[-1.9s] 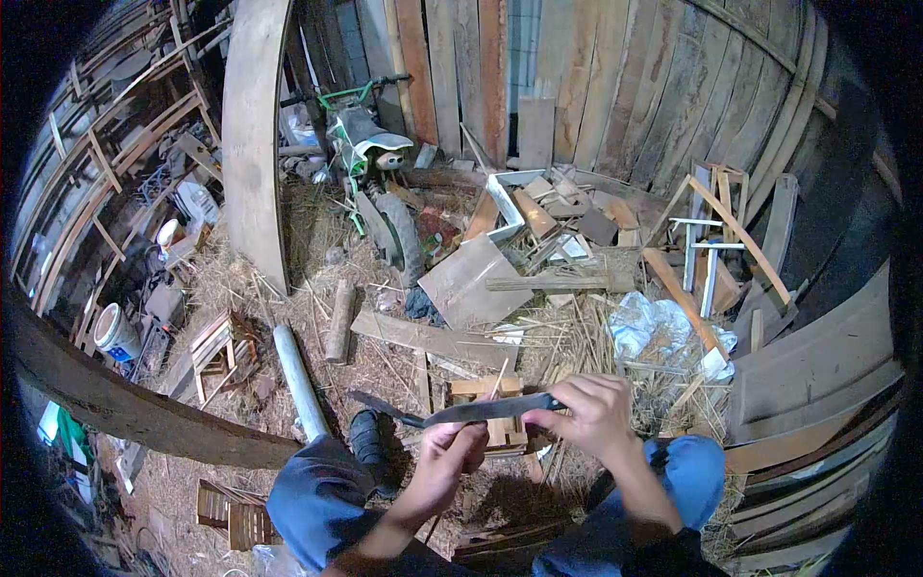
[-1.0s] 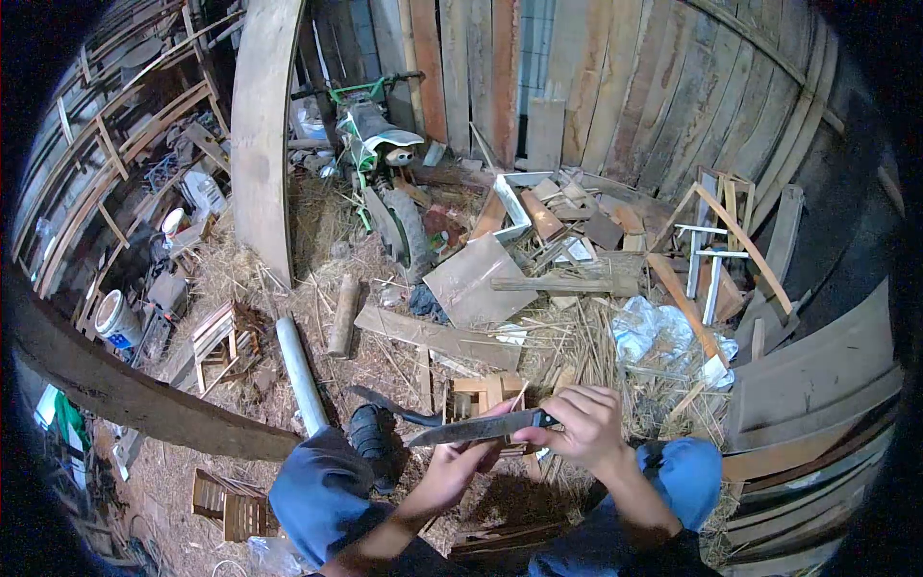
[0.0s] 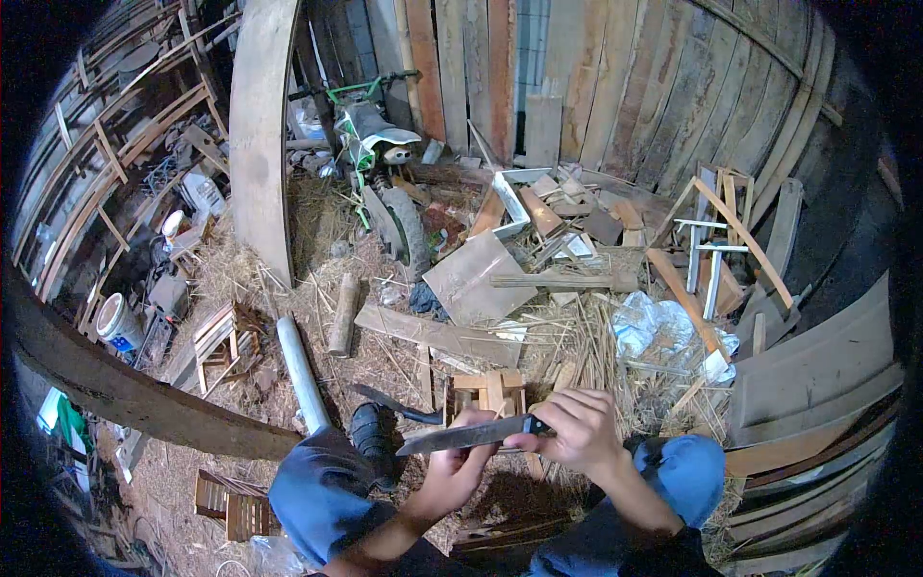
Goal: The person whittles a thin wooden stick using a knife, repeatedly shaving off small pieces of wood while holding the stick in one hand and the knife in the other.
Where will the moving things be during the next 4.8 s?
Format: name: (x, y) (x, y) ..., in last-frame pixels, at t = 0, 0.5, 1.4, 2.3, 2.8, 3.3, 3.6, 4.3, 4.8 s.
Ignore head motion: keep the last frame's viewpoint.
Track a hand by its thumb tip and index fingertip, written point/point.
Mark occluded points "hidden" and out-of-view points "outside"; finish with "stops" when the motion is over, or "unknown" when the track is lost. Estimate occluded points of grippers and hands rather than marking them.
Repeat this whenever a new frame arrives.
black-handled knife: (486, 431) (495, 426) (482, 428) (473, 429) (575, 320) (481, 431) (496, 425) (547, 388) (481, 433)
thin wooden stick: (475, 460) (477, 457) (480, 461) (474, 460) (468, 452) (474, 461) (475, 458) (452, 465) (469, 462)
left hand: (491, 437)/(494, 418) (495, 432)/(504, 421) (502, 434)/(507, 415) (488, 429)/(495, 420) (483, 427)/(489, 433) (505, 432)/(513, 413) (499, 431)/(507, 416) (468, 413)/(481, 412) (498, 434)/(505, 422)
right hand: (504, 439)/(542, 414) (516, 432)/(552, 411) (501, 440)/(540, 416) (494, 439)/(532, 411) (591, 341)/(621, 354) (502, 439)/(540, 417) (520, 431)/(557, 409) (560, 404)/(594, 387) (504, 437)/(543, 413)

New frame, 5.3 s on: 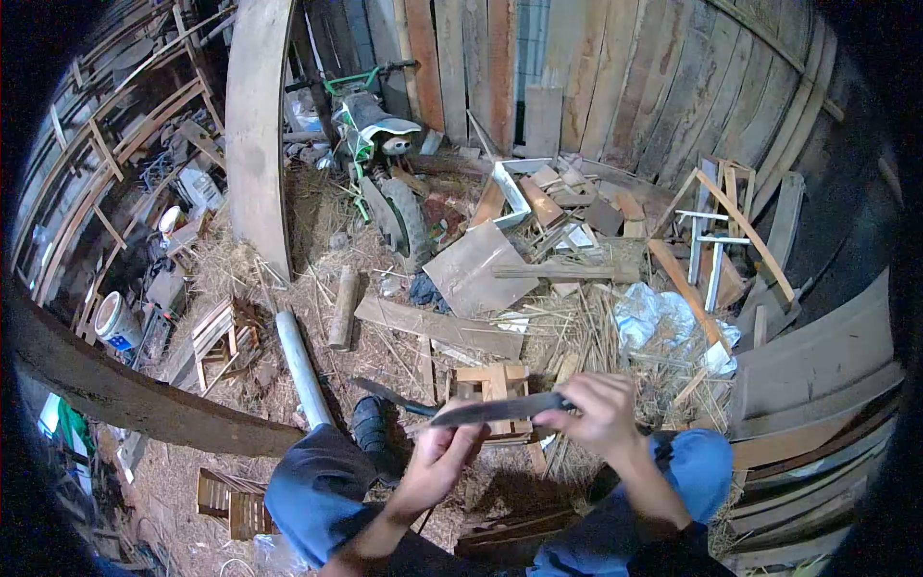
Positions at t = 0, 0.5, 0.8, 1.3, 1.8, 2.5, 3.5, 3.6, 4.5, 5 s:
black-handled knife: (515, 407) (487, 420) (535, 388) (600, 319) (511, 423) (656, 304) (571, 337) (612, 316) (561, 343) (496, 424)
thin wooden stick: (456, 462) (475, 458) (466, 451) (444, 452) (484, 456) (464, 451) (469, 457) (464, 460) (471, 451) (484, 445)
left hand: (477, 419)/(488, 414) (501, 431)/(509, 409) (490, 405)/(500, 407) (460, 393)/(471, 398) (510, 412)/(514, 405) (479, 417)/(490, 419) (489, 424)/(497, 422) (485, 428)/(495, 425) (493, 417)/(500, 416) (499, 427)/(500, 409)
right hand: (533, 417)/(567, 397) (511, 426)/(550, 397) (555, 398)/(593, 380) (611, 342)/(638, 345) (532, 433)/(568, 407) (659, 324)/(677, 338) (585, 361)/(613, 361) (621, 342)/(645, 350) (574, 360)/(604, 361) (517, 431)/(552, 409)

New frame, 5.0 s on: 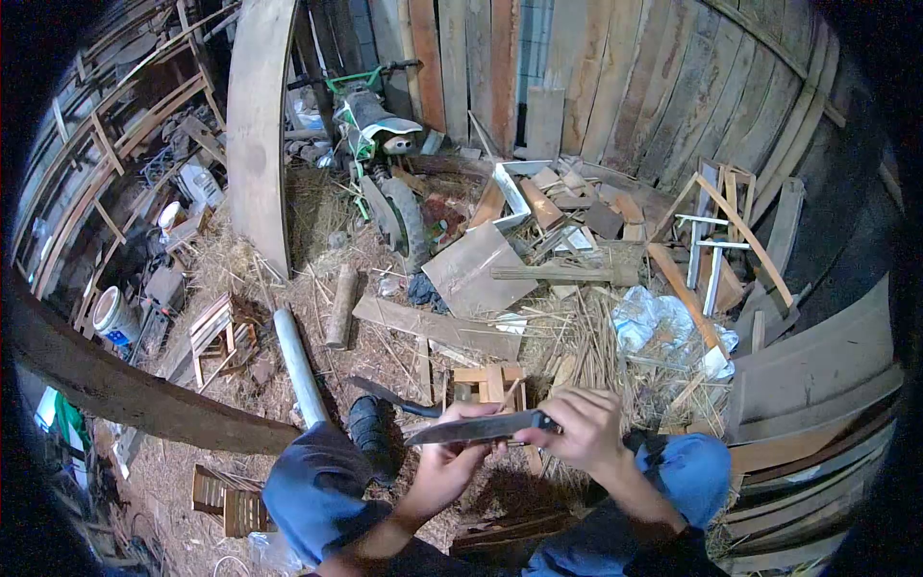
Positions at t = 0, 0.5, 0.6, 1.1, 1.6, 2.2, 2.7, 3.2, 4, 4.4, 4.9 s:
black-handled knife: (493, 426) (513, 405) (519, 400) (532, 399) (503, 416) (528, 396) (477, 422) (592, 345) (589, 319) (512, 407) (517, 404)
thin wooden stick: (480, 446) (476, 448) (473, 448) (459, 448) (483, 443) (462, 449) (473, 447) (459, 439) (472, 438) (480, 430) (493, 433)
left hand: (496, 428)/(497, 410) (493, 420)/(492, 415) (493, 415)/(495, 411) (475, 414)/(481, 396) (502, 424)/(497, 416) (477, 416)/(481, 402) (491, 420)/(493, 405) (465, 405)/(473, 397) (481, 418)/(490, 396) (486, 417)/(494, 392) (504, 420)/(514, 399)
right hand: (514, 432)/(549, 411) (532, 413)/(574, 395) (539, 405)/(577, 388) (549, 406)/(584, 395) (522, 425)/(562, 403) (544, 412)/(577, 396) (500, 429)/(531, 406) (605, 362)/(636, 364) (603, 341)/(623, 354) (530, 418)/(566, 404) (535, 417)/(568, 398)

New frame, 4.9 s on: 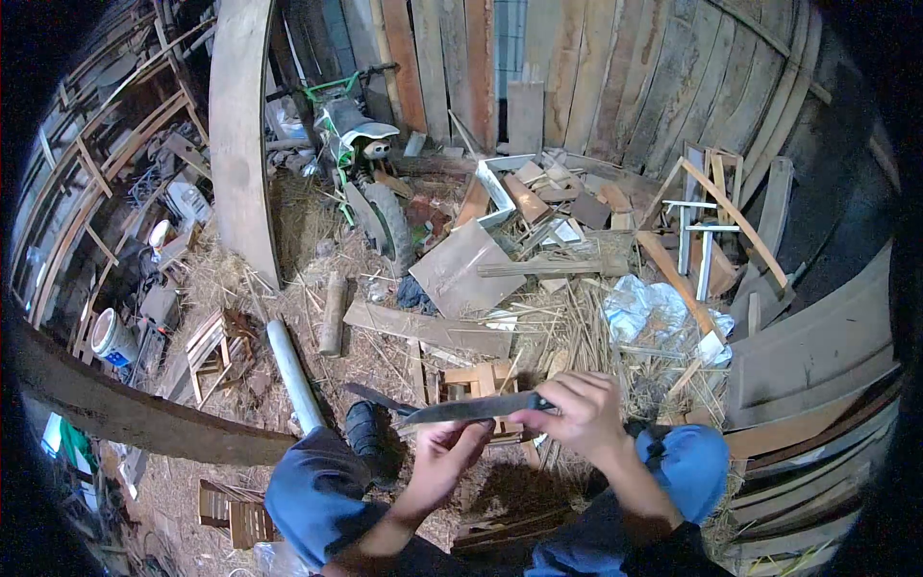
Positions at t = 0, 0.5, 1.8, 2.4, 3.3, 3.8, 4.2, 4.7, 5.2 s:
black-handled knife: (495, 407) (544, 375) (537, 395) (497, 388) (468, 403) (507, 384) (540, 365) (462, 408) (498, 375)
thin wooden stick: (473, 436) (454, 437) (419, 366) (445, 295) (521, 291) (523, 306) (451, 289) (504, 289) (513, 324)
left hand: (483, 423)/(493, 401) (473, 410)/(480, 387) (478, 411)/(491, 394) (487, 400)/(494, 384) (474, 411)/(484, 417) (463, 411)/(472, 416) (433, 407)/(444, 402) (471, 410)/(478, 406) (466, 419)/(472, 414)
right hand: (513, 419)/(547, 398) (557, 390)/(582, 385) (522, 407)/(542, 416) (499, 421)/(494, 424) (490, 415)/(511, 394) (545, 380)/(566, 368) (556, 381)/(577, 372) (486, 421)/(509, 394) (521, 393)/(541, 366)

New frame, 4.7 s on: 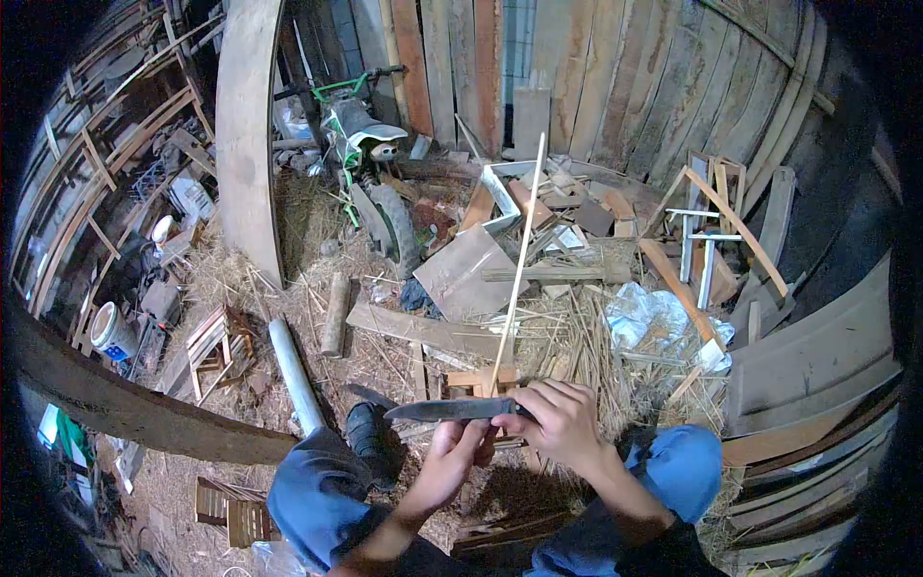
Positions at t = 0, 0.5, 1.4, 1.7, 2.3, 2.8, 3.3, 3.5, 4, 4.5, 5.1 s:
black-handled knife: (472, 410) (507, 377) (483, 401) (496, 399) (593, 335) (461, 416) (483, 411) (592, 306) (532, 325) (501, 363) (493, 370)
thin wooden stick: (515, 293) (523, 328) (522, 365) (522, 376) (461, 362) (501, 357) (501, 363) (455, 363) (427, 318) (517, 311) (521, 363)
left hand: (480, 411)/(486, 408) (475, 420)/(480, 416) (493, 417)/(500, 416) (494, 420)/(500, 412) (444, 412)/(453, 414) (482, 416)/(490, 417) (473, 425)/(481, 430) (440, 413)/(451, 425) (428, 370)/(444, 369) (489, 366)/(496, 364) (499, 393)/(503, 383)
right hand: (495, 422)/(518, 396) (530, 395)/(549, 369) (515, 414)/(532, 382) (529, 411)/(545, 381) (618, 358)/(632, 345) (494, 426)/(507, 400) (511, 422)/(532, 395) (603, 342)/(617, 330) (559, 353)/(575, 339) (532, 375)/(550, 356) (525, 382)/(541, 352)

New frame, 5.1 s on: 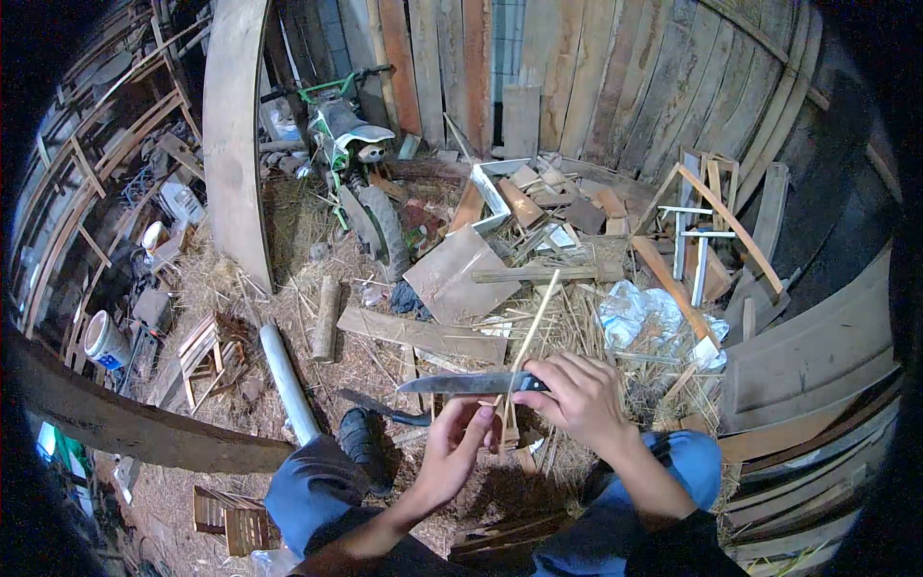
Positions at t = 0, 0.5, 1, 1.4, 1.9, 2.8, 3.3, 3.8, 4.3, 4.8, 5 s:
black-handled knife: (483, 384) (471, 400) (479, 397) (602, 319) (480, 402) (571, 324) (481, 406) (466, 423) (544, 371) (460, 420) (457, 425)
thin wooden stick: (512, 375) (505, 386) (503, 385) (445, 386) (497, 389) (450, 385) (493, 388) (503, 398) (446, 383) (497, 383) (498, 385)
left hand: (490, 407)/(494, 396) (491, 413)/(498, 411) (487, 408)/(493, 407) (438, 395)/(446, 398) (485, 407)/(493, 417) (448, 395)/(455, 398) (480, 409)/(488, 419) (489, 429)/(492, 441) (438, 411)/(450, 423) (480, 428)/(492, 431) (485, 436)/(492, 438)
right hand: (517, 396)/(532, 364) (510, 412)/(521, 377) (516, 405)/(526, 375) (629, 330)/(636, 315) (510, 414)/(531, 393) (593, 345)/(606, 338) (508, 418)/(525, 397) (501, 430)/(521, 406) (563, 380)/(579, 369) (490, 426)/(514, 409) (490, 432)/(508, 413)

